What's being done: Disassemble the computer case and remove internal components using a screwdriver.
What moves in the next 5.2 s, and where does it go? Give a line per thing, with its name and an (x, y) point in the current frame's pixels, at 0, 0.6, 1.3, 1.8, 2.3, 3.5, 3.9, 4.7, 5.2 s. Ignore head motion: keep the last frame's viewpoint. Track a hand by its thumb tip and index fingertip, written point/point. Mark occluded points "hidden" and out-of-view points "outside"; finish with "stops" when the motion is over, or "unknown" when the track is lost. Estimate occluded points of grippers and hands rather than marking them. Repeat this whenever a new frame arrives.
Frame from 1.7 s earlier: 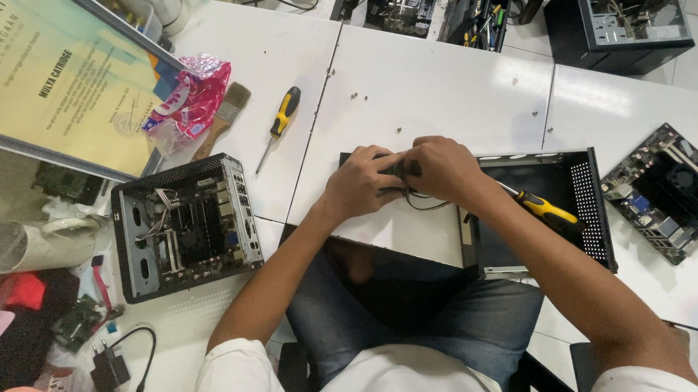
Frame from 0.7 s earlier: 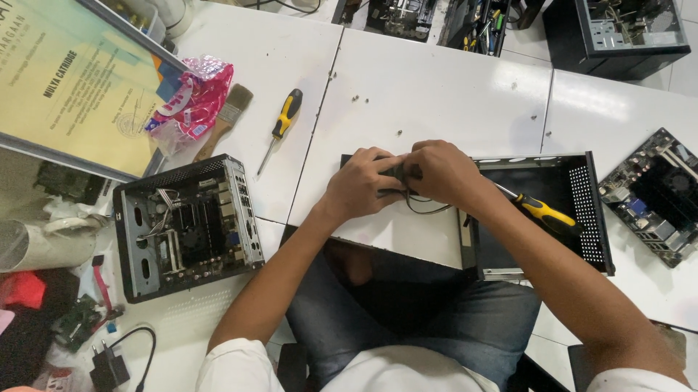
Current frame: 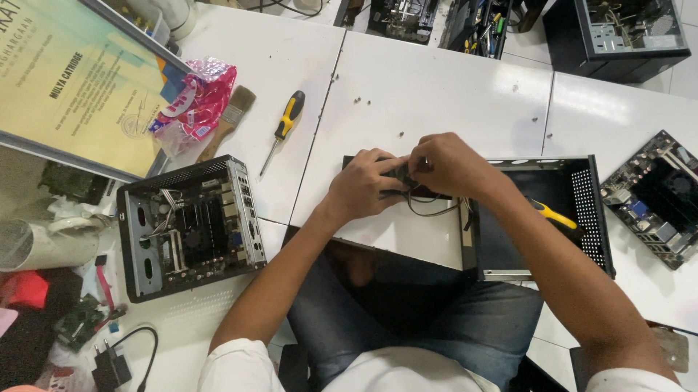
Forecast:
large yellow and black screwdriver: (543, 211) (543, 211) (543, 211) (543, 211) (543, 211) (543, 211) (536, 211) (535, 214) (564, 194)
small brown circuit board with cable: (422, 192) (422, 192) (420, 175) (409, 177) (413, 177) (474, 106) stops
left hand: (404, 199)/(402, 190) (403, 198)/(406, 191) (402, 198)/(403, 189) (402, 201)/(401, 164) (405, 202)/(404, 162) (406, 203)/(406, 186) (406, 202)/(408, 190) (406, 200)/(412, 170) (396, 184)/(402, 175)
right hand: (418, 172)/(411, 169) (428, 138)/(421, 128) (441, 183)/(430, 175) (420, 189)/(421, 190) (422, 175)/(416, 171) (475, 106)/(481, 92) (524, 206)/(534, 194) (530, 230)/(540, 204) (569, 212)/(581, 184)

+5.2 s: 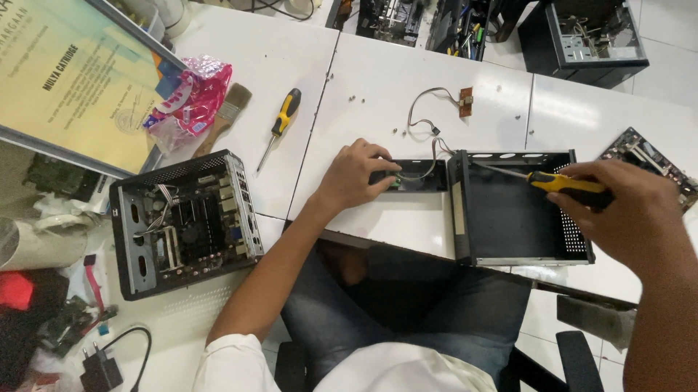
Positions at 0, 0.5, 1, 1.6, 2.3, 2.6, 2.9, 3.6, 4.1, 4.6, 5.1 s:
large yellow and black screwdriver: (553, 183) (461, 128) (453, 151) (455, 152) (451, 152) (451, 152) (451, 152) (450, 156) (448, 159) (447, 160) (419, 163)
right hand: (557, 202)/(567, 175) (458, 137)/(491, 98) (442, 147)/(470, 123) (441, 148)/(471, 125) (440, 148)/(467, 128) (441, 148)/(468, 126) (440, 148)/(466, 127) (440, 151)/(466, 132) (437, 153)/(466, 134) (437, 154)/(466, 135) (415, 161)/(438, 152)

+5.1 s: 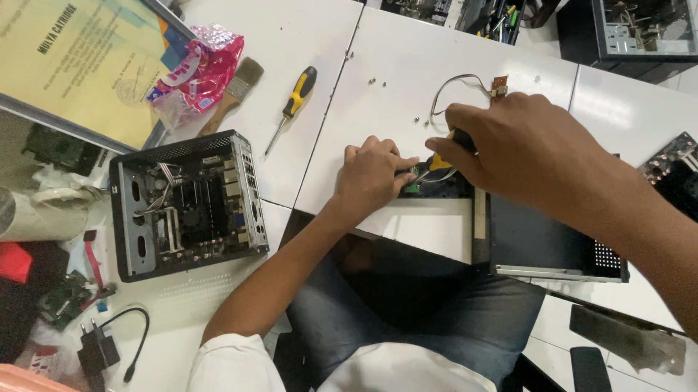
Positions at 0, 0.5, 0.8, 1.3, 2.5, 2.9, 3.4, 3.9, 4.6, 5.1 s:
large yellow and black screwdriver: (443, 158) (440, 166) (447, 157) (457, 161) (454, 169) (445, 172) (455, 175) (450, 174) (474, 166) (471, 164)
right hand: (438, 156)/(465, 147) (432, 163)/(421, 119) (432, 170)/(431, 127) (450, 173)/(461, 157) (441, 186)/(445, 146) (433, 171)/(438, 142) (463, 186)/(439, 177) (460, 186)/(442, 157) (487, 179)/(473, 145) (485, 180)/(469, 146)

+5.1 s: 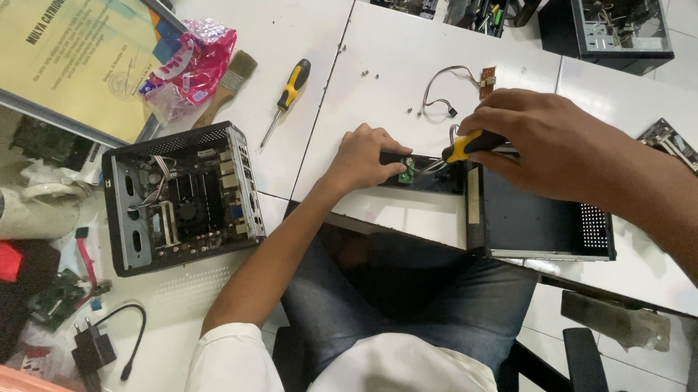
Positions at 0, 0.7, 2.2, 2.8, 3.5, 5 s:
large yellow and black screwdriver: (464, 145) (463, 145) (447, 161) (455, 153) stops
right hand: (477, 160)/(461, 128) (475, 159)/(461, 130) (430, 152)/(451, 127) (441, 169)/(453, 134) (445, 155)/(456, 133) (461, 158)/(450, 140)

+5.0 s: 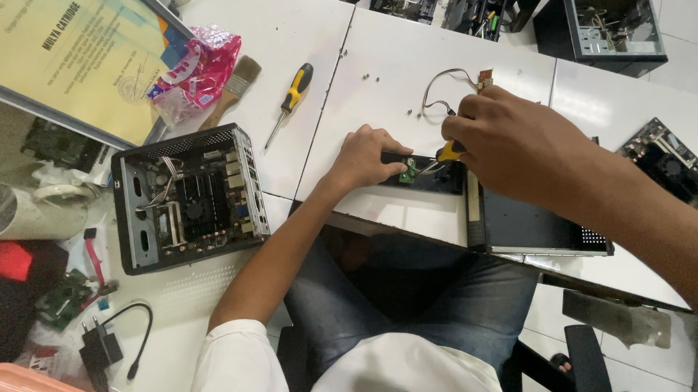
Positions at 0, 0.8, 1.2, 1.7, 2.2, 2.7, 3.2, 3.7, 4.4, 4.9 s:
large yellow and black screwdriver: (449, 151) (575, 164) (583, 207) (529, 212) stops
black front panel with green circuit board: (409, 172) (408, 172) (408, 172) (408, 171) (403, 171) (399, 168) (407, 173) (406, 174) (404, 177) (393, 171)
right hand: (460, 157)/(449, 139) (586, 166)/(599, 154) (606, 202)/(610, 204) (442, 190)/(438, 185) (411, 181)/(415, 177) (413, 182)/(416, 176) (390, 133)/(395, 123) (384, 122)/(381, 116) (404, 173)/(396, 167) (404, 180)/(398, 171)

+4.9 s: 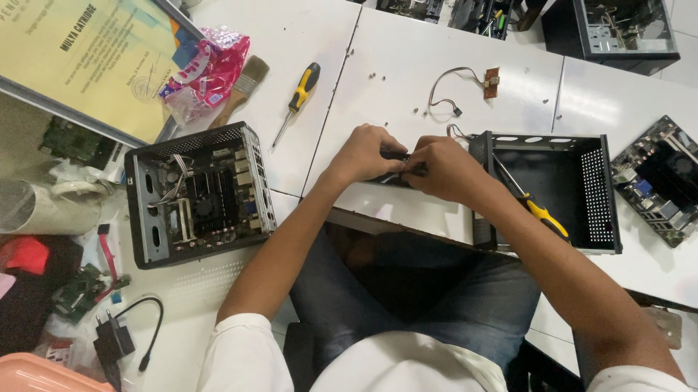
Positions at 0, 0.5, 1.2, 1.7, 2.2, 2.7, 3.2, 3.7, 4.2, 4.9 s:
black front panel with green circuit board: (399, 170) (395, 170) (411, 170) stops
right hand: (410, 178)/(404, 169) (406, 184)/(404, 174) (400, 128)/(396, 122) (403, 127)/(398, 123) (402, 127)/(398, 125) (400, 127)/(397, 126) (399, 127)/(397, 125) (400, 126)/(398, 124) stops

